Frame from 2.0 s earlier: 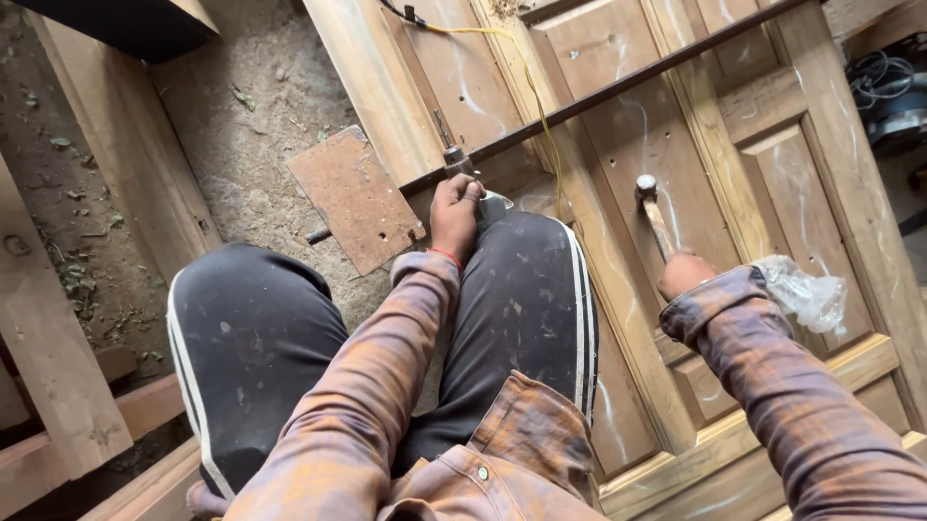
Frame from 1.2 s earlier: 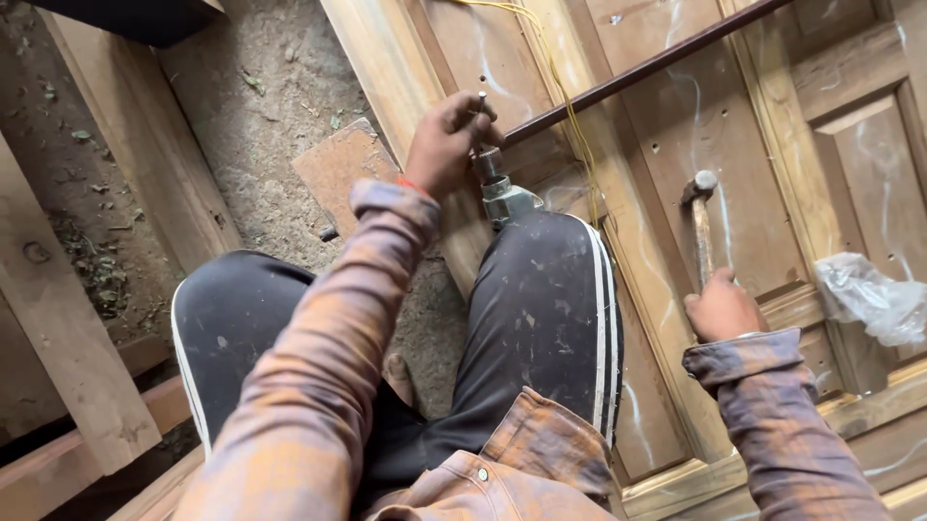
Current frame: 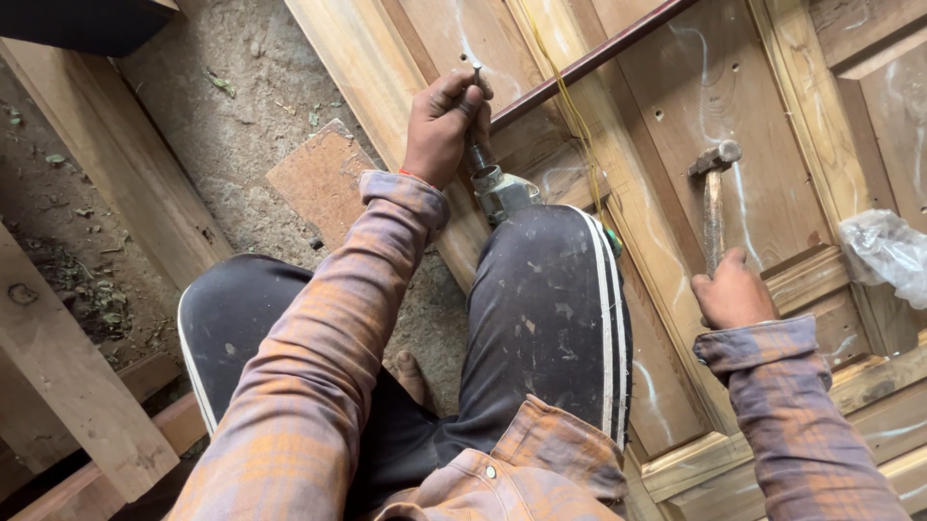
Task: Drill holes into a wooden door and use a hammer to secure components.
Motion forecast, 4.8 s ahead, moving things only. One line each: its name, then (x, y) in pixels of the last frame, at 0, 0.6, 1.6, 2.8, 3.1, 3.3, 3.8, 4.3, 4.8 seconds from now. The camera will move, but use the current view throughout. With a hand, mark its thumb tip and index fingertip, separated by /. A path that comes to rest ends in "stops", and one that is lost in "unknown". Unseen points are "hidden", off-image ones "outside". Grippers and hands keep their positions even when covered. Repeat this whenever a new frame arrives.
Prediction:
green electric drill with yellow cord: (507, 197) (507, 197) (507, 197) (507, 197) (555, 212) (586, 154) outside outside outside
hammer with wooden handle: (713, 210) (639, 148) (592, 121) (680, 209) stops
small metal pin: (475, 80) (486, 94) (487, 111) hidden hidden hidden hidden hidden hidden
left hand: (479, 88)/(487, 95) (485, 100)/(494, 108) (484, 113)/(489, 114) (415, 165)/(399, 133) (419, 161)/(401, 145) (408, 157)/(403, 148) (417, 171)/(412, 152) (418, 173)/(409, 152) (420, 180)/(412, 154)
right hand: (704, 276)/(735, 267) (629, 241)/(629, 213) (606, 203)/(599, 178) (584, 257)/(582, 232) (609, 264)/(604, 225) (615, 242)/(624, 202) outside outside outside

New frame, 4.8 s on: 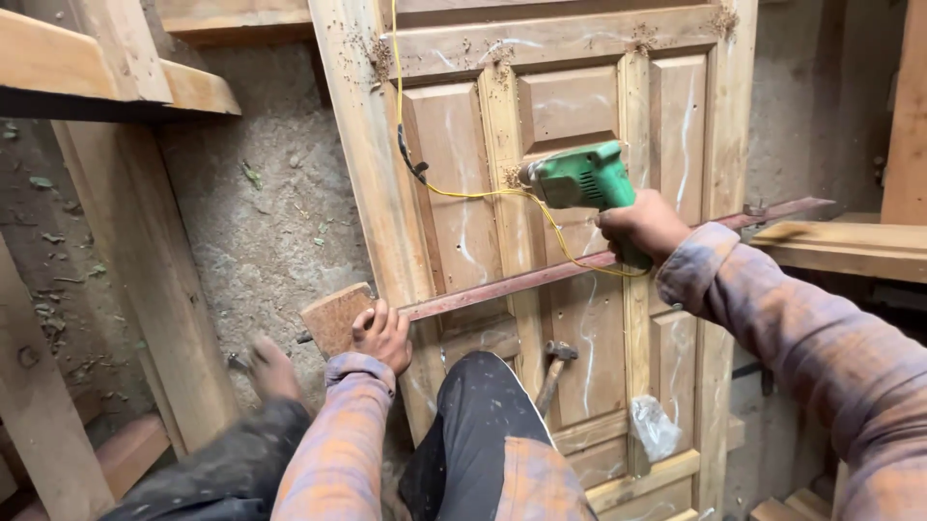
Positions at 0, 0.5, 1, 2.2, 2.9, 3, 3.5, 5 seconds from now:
green electric drill with yellow cord: (584, 179) (570, 168) (573, 152) (836, 156) (844, 92) (818, 97) (799, 93) (800, 83)
left hand: (402, 339)/(402, 318) (409, 336)/(406, 311) (413, 329)/(408, 303) (855, 175)/(837, 136) outside/(905, 88) (910, 99)/(888, 92) (859, 109)/(843, 100) (861, 89)/(838, 91)
right hand: (600, 219)/(608, 222) (582, 210)/(590, 214) (579, 201)/(586, 205) (734, 307)/(706, 302) (780, 177)/(771, 174) (757, 180)/(744, 179) (757, 162)/(752, 153) (762, 156)/(755, 157)

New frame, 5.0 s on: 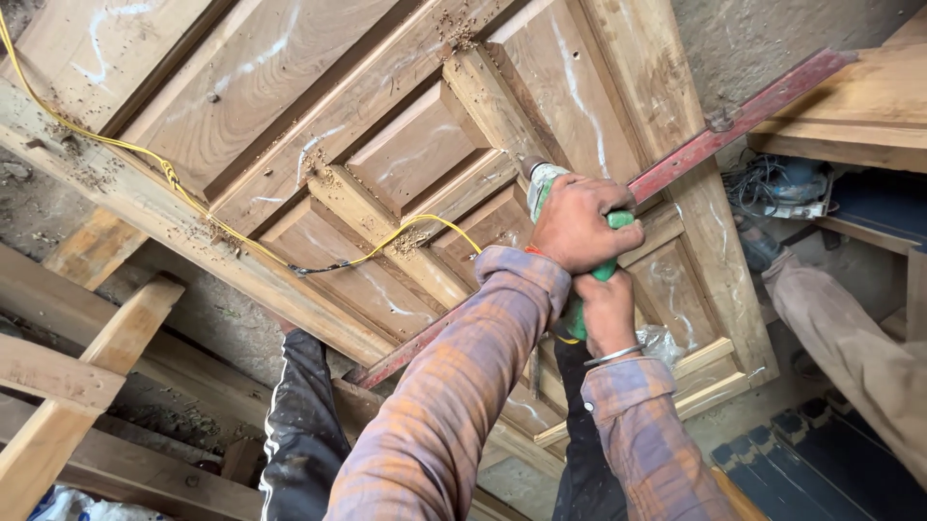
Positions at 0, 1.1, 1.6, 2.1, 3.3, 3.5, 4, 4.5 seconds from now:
green electric drill with yellow cord: (577, 229) (573, 223) (575, 229) (563, 235) (628, 294) (641, 242) (635, 235) (632, 233)
left hand: (634, 233)/(626, 216) (616, 226)/(610, 210) (613, 232)/(605, 218) (592, 223)/(590, 216) (638, 306)/(630, 267) (650, 250)/(650, 218) (638, 243)/(640, 221) (633, 241)/(638, 219)
right hand: (577, 277)/(571, 278) (567, 270)/(566, 274) (560, 273)/(565, 276) (531, 272)/(541, 274) (643, 310)/(691, 311) (654, 276)/(699, 291) (640, 282)/(690, 275) (638, 283)/(672, 280)

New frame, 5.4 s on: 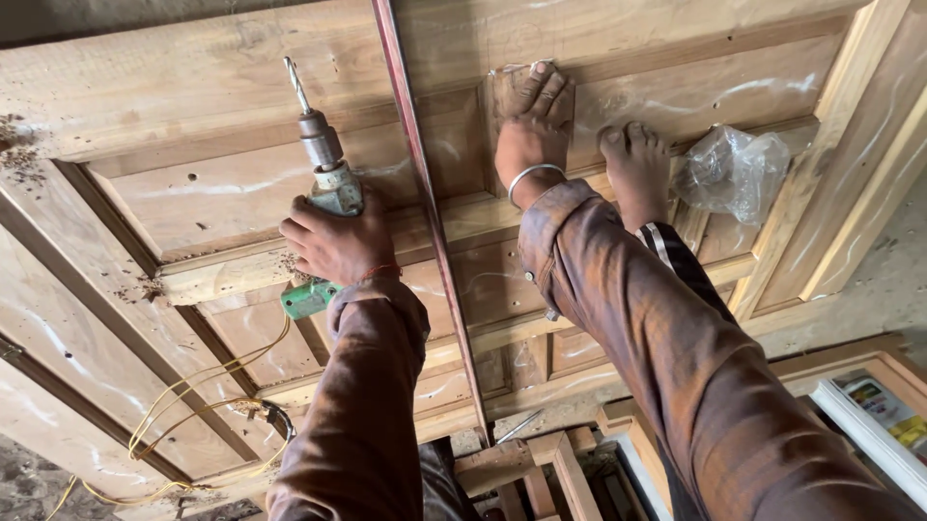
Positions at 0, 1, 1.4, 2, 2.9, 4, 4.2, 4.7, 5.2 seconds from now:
green electric drill with yellow cord: (336, 205) (337, 207) (333, 211) (335, 214) (366, 397) (547, 347) (548, 345) (544, 345) (547, 339)
left hand: (367, 192)/(305, 203) (367, 203)/(303, 205) (358, 203)/(305, 210) (361, 194)/(304, 209) (343, 376)/(335, 345) (503, 286)/(531, 287) (503, 284)/(528, 288) (498, 285)/(528, 285) (499, 275)/(527, 278)
right hand: (506, 114)/(549, 65) (550, 138)/(528, 70) (539, 125)/(559, 79) (515, 87)/(532, 95) (495, 445)/(458, 368) (555, 424)/(558, 414) (557, 424)/(562, 417) (552, 423)/(554, 414) (555, 419)/(562, 415)

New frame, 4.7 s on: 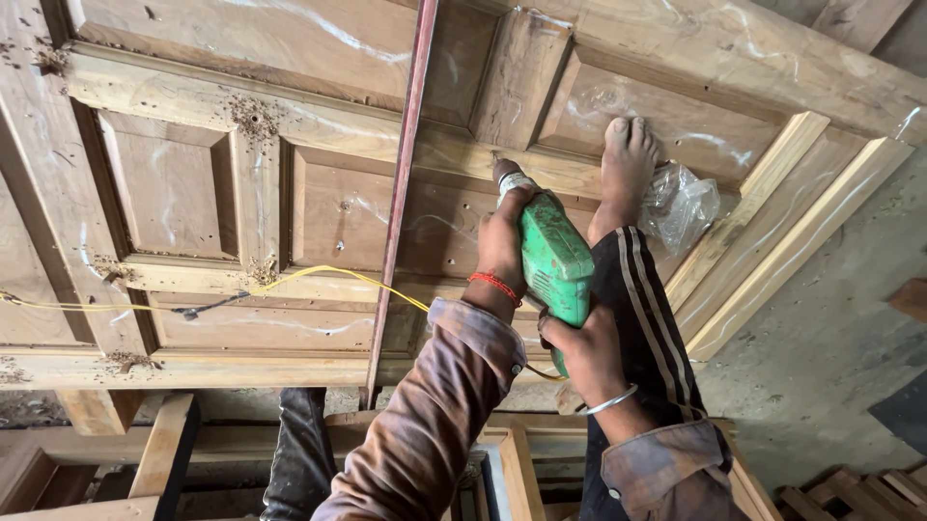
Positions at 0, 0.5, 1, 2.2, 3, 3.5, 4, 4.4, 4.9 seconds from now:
green electric drill with yellow cord: (550, 253) (554, 249) (555, 250) (537, 252) (535, 262) (638, 119) (640, 102) (635, 95) (634, 92)
left hand: (525, 187)/(541, 204) (524, 181)/(539, 200) (523, 185)/(535, 197) (504, 191)/(527, 195) (502, 204)/(529, 204) (593, 32)/(586, 78) (585, 18)/(573, 75) (574, 14)/(582, 64) (574, 18)/(580, 64)
right hand: (544, 322)/(544, 318) (549, 317)/(551, 320) (553, 314)/(555, 321) (541, 314)/(554, 306) (547, 333)/(559, 327) (634, 197)/(622, 177) (632, 180)/(621, 168) (631, 177)/(623, 169) (639, 169)/(633, 166)

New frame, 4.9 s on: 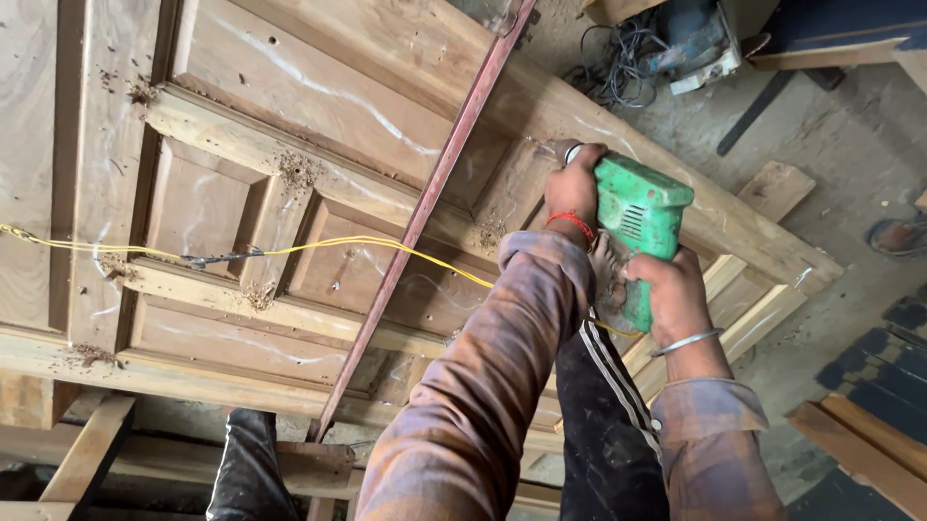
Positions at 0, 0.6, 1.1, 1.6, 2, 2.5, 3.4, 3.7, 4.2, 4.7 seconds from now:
green electric drill with yellow cord: (634, 210) (631, 217) (612, 223) (596, 215) (595, 215) (504, 414) (5, 374) (31, 299) (11, 303) outside
left hand: (599, 148)/(592, 177) (599, 148)/(591, 175) (576, 160)/(587, 167) (556, 170)/(575, 168) (553, 163)/(578, 163) (494, 295)/(505, 307) (49, 360)/(26, 350) (77, 286)/(48, 280) (44, 268)/(2, 251) (352, 389)/(340, 362)
right hand: (633, 266)/(628, 262) (619, 270)/(615, 271) (616, 269)/(618, 272) (599, 261)/(616, 261) (608, 266)/(613, 260) (543, 442)/(568, 397) (356, 269)/(384, 261) (374, 236)/(408, 227) (399, 238)/(429, 231) (378, 262)/(399, 254)

